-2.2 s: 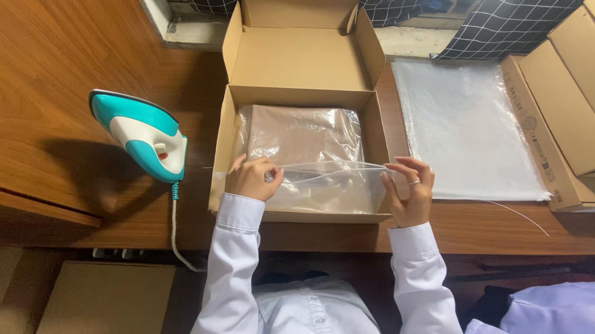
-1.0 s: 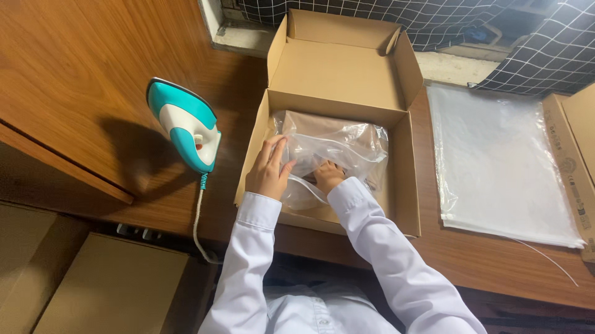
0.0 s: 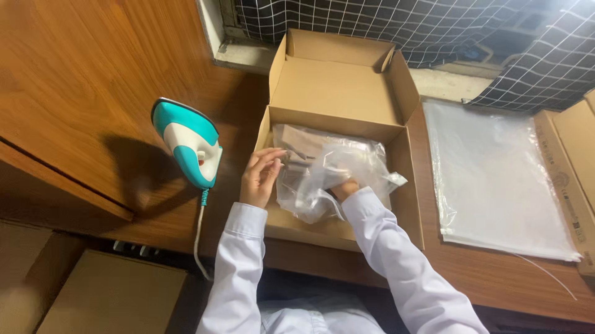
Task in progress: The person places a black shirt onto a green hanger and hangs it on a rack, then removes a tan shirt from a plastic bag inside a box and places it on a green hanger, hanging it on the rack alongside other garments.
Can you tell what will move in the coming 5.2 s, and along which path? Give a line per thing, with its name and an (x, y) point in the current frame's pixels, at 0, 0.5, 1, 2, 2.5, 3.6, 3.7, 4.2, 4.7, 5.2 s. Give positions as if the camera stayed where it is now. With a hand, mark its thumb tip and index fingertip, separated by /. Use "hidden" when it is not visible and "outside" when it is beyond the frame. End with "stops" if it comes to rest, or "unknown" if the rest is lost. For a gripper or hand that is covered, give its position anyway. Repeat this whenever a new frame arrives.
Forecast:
clear plastic zip bag: (333, 173) (395, 154) (340, 134) (346, 154) stops
tan shirt: (325, 162) (348, 147) (511, 176) (423, 199) (536, 262) outside outside outside outside outside
left hand: (279, 161)/(284, 152) (292, 126)/(296, 121) (238, 95)/(245, 111) (361, 159)/(356, 151) (532, 226)/(488, 203) outside/(507, 318) outside outside outside outside
right hand: (319, 171)/(325, 172) (370, 147)/(371, 153) (541, 171)/(537, 167) (472, 181)/(454, 178) (479, 218)/(488, 201) outside outside outside unknown

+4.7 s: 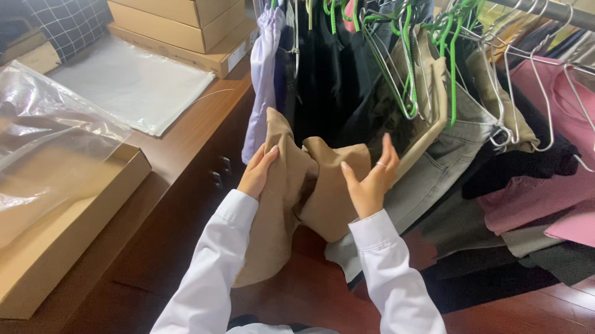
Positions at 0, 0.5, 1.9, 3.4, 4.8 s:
tan shirt: (290, 195) (304, 202) (314, 261) (339, 201) (347, 153)
green plastic hanger: (398, 70) (398, 70) (398, 70) (398, 70) (425, 62)
left hand: (281, 147)/(281, 137) (296, 154)/(298, 147) (327, 217)/(323, 186) (308, 115)/(293, 120) (327, 87)/(323, 93)
right hand: (346, 163)/(388, 134) (328, 187)/(350, 180) (319, 199)/(317, 184) (412, 118)/(420, 113) (413, 95)/(414, 92)

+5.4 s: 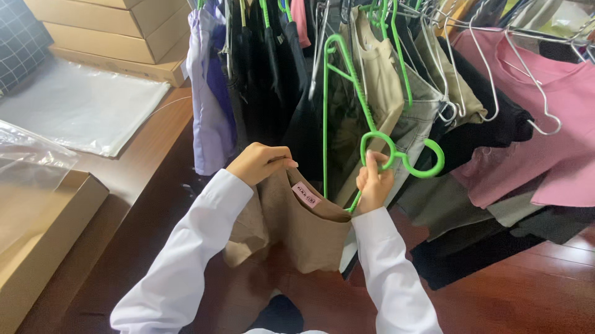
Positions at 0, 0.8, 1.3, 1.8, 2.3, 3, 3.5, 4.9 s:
tan shirt: (293, 223) (277, 246) (284, 252) (301, 240) (309, 241) (311, 242) (315, 244) (333, 244)
green plastic hanger: (358, 135) (369, 145) (343, 157) (320, 183) (349, 167) (313, 139) (324, 165) (360, 183)
left hand: (294, 163)/(286, 166) (311, 197)/(285, 198) (302, 193)/(294, 198) (282, 156)/(278, 172) (285, 199)/(274, 190) (238, 137)/(248, 142) (258, 149)/(264, 160) (270, 148)/(279, 155)
right hand: (371, 154)/(370, 154) (386, 161)/(367, 183) (354, 166)/(346, 195) (338, 182)/(339, 198) (368, 161)/(375, 187) (349, 201)/(346, 192) (370, 188)/(365, 188) (405, 176)/(384, 181)

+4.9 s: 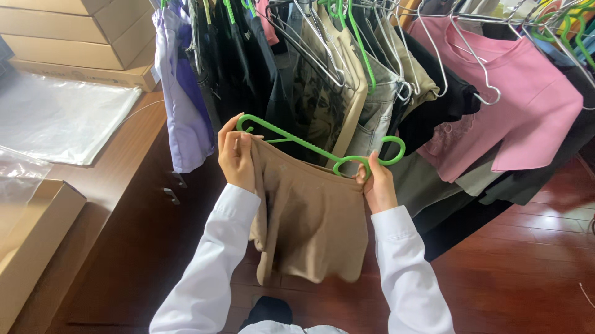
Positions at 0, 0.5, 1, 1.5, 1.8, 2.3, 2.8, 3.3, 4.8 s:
tan shirt: (311, 218) (314, 227) (317, 221) (314, 224) (311, 228) (303, 233) (300, 229) (364, 240) (280, 136)
green plastic hanger: (330, 158) (329, 164) (334, 164) (325, 169) (319, 173) (302, 170) (308, 172) (373, 158) (274, 7)
left hand: (244, 133)/(253, 139) (251, 137)/(254, 140) (248, 135)/(250, 138) (289, 182)/(293, 162) (277, 189)/(275, 183) (260, 179)/(256, 177) (262, 176)/(259, 176) (313, 135)/(307, 114) (244, 46)/(244, 47)
right hand: (372, 150)/(354, 158) (353, 157)/(343, 169) (364, 153)/(354, 165) (330, 153)/(332, 173) (326, 157)/(327, 177) (367, 182)/(362, 179) (366, 199)/(365, 189) (424, 200)/(427, 198) (278, 57)/(280, 51)

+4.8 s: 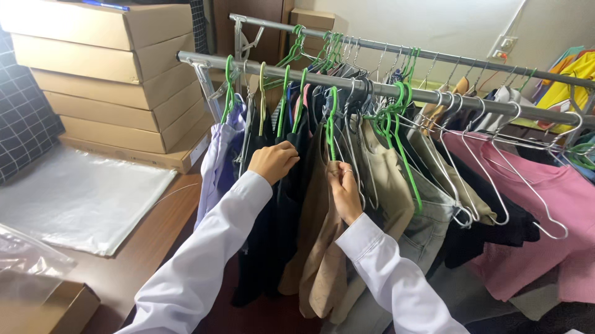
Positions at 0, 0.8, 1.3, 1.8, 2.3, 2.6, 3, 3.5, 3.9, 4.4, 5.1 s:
clear plastic zip bag: (26, 264) (26, 264) (26, 264) (26, 264) (26, 264) (26, 264) outside outside outside outside outside
tan shirt: (321, 246) (301, 232) (306, 256) (306, 256) (306, 256) hidden hidden hidden hidden hidden hidden
green plastic hanger: (331, 130) (314, 122) (314, 123) (314, 123) hidden hidden hidden hidden hidden hidden hidden
left hand: (296, 159)/(295, 158) (297, 155)/(296, 154) (284, 175)/(282, 171) (156, 308)/(168, 301) outside outside outside outside outside outside outside
right hand: (330, 172)/(331, 166) (306, 153)/(311, 146) (325, 180)/(330, 165) (274, 272)/(267, 266) (118, 320)/outside outside (50, 301)/(62, 292) (37, 280)/(43, 276) outside outside/(1, 331) outside

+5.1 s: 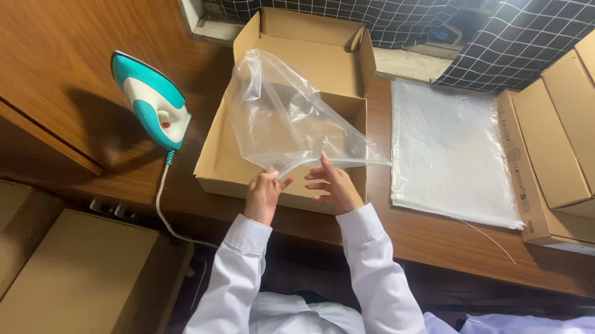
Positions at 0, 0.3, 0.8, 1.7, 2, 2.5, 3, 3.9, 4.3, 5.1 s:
clear plastic zip bag: (297, 121) (310, 132) (319, 165) (308, 175) (303, 190) (298, 198) (313, 181) (314, 176) (311, 172) (319, 197)
left hand: (277, 168)/(274, 172) (256, 152)/(273, 148) (225, 146)/(236, 145) (211, 183)/(207, 172) (218, 169)/(219, 177) (220, 172)/(219, 170) (214, 170)/(212, 166) (214, 169)/(217, 154) (202, 154)/(194, 138) (218, 132)/(220, 138)
right hand: (327, 154)/(314, 171) (340, 169)/(336, 158) (399, 194)/(405, 183) (412, 205)/(423, 191) (409, 196)/(408, 194) (401, 196)/(401, 193) (414, 192)/(414, 191) (422, 189)/(423, 190) (429, 188)/(422, 184) (430, 188)/(430, 188)

